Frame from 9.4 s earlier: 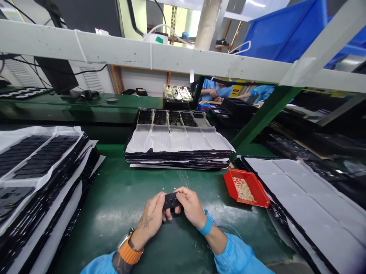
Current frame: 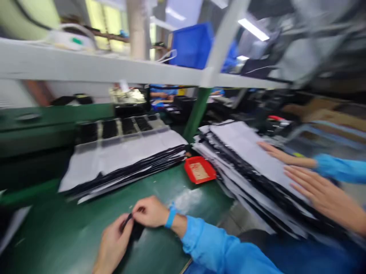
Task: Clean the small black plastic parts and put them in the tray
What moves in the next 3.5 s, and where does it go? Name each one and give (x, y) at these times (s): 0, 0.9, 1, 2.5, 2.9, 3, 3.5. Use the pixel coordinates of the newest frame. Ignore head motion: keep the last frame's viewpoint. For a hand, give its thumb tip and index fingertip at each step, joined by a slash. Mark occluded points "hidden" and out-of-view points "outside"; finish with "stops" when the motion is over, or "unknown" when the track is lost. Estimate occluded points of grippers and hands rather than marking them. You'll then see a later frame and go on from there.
small black plastic part: (132, 223) (132, 225) (133, 223) hidden hidden (129, 231) (126, 232)
left hand: (134, 219)/(135, 220) (138, 227)/(136, 233) (137, 224)/(134, 234) unknown

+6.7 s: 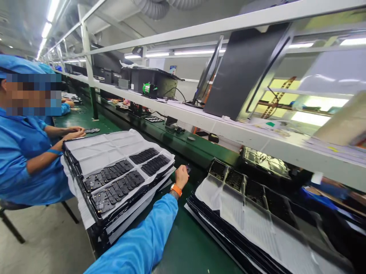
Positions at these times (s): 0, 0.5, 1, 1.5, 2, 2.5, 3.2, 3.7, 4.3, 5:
small black plastic part: (187, 169) (244, 249) (231, 239) (231, 251) (232, 247) (232, 251) (231, 250) (229, 253) (232, 256) (227, 256)
left hand: (186, 166)/(188, 169) (244, 244)/(242, 240) (244, 246)/(241, 237) (236, 254)/(242, 248) (240, 253)/(243, 246) (236, 257)/(248, 250) (227, 256)/(242, 243) (228, 256)/(243, 250) (238, 266)/(248, 258) (227, 263)/(242, 255)

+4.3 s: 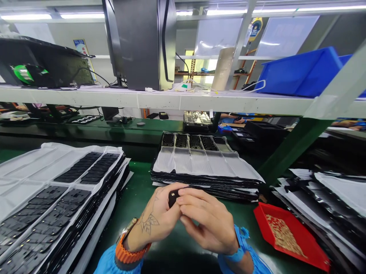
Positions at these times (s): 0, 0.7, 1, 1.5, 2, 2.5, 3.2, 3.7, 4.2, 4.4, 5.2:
small black plastic part: (176, 197) (174, 199) (174, 200) (176, 192) (177, 191) (177, 190) (179, 190) (180, 191) (183, 195) (183, 196) (186, 195)
left hand: (182, 200)/(189, 189) (177, 204)/(186, 190) (180, 206)/(190, 196) (182, 193)/(181, 186) (184, 191)/(182, 185) (184, 191)/(183, 186) (184, 192)/(183, 188) (186, 194)/(186, 189) (189, 198)/(190, 193) (190, 198)/(190, 193) (192, 195)/(188, 200)
right hand: (185, 212)/(178, 211) (182, 212)/(172, 209) (182, 214)/(173, 214) (208, 185)/(205, 192) (206, 186)/(208, 186) (205, 187)/(211, 187) (203, 185)/(204, 181) (202, 184)/(206, 183) (197, 192)/(193, 180) (194, 193)/(190, 190) (194, 188)/(192, 190)

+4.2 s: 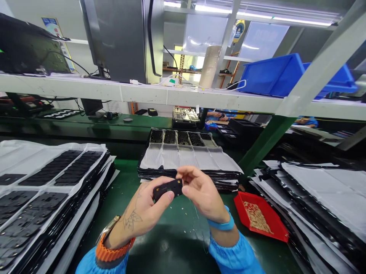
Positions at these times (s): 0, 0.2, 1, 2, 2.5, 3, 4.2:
small black plastic part: (168, 190) (169, 191) (172, 189) (172, 185) (181, 187) (174, 189) (189, 203)
left hand: (174, 192)/(176, 187) (175, 193)/(175, 188) (177, 189)/(174, 194) (166, 178)/(170, 189) (168, 182)/(170, 183) (169, 188)/(168, 193) (183, 188)/(184, 193)
right hand: (182, 186)/(179, 174) (179, 187)/(176, 184) (179, 182)/(178, 185) (178, 179)/(178, 181) (182, 178)/(179, 178) (179, 187)/(173, 189) (206, 185)/(192, 191)

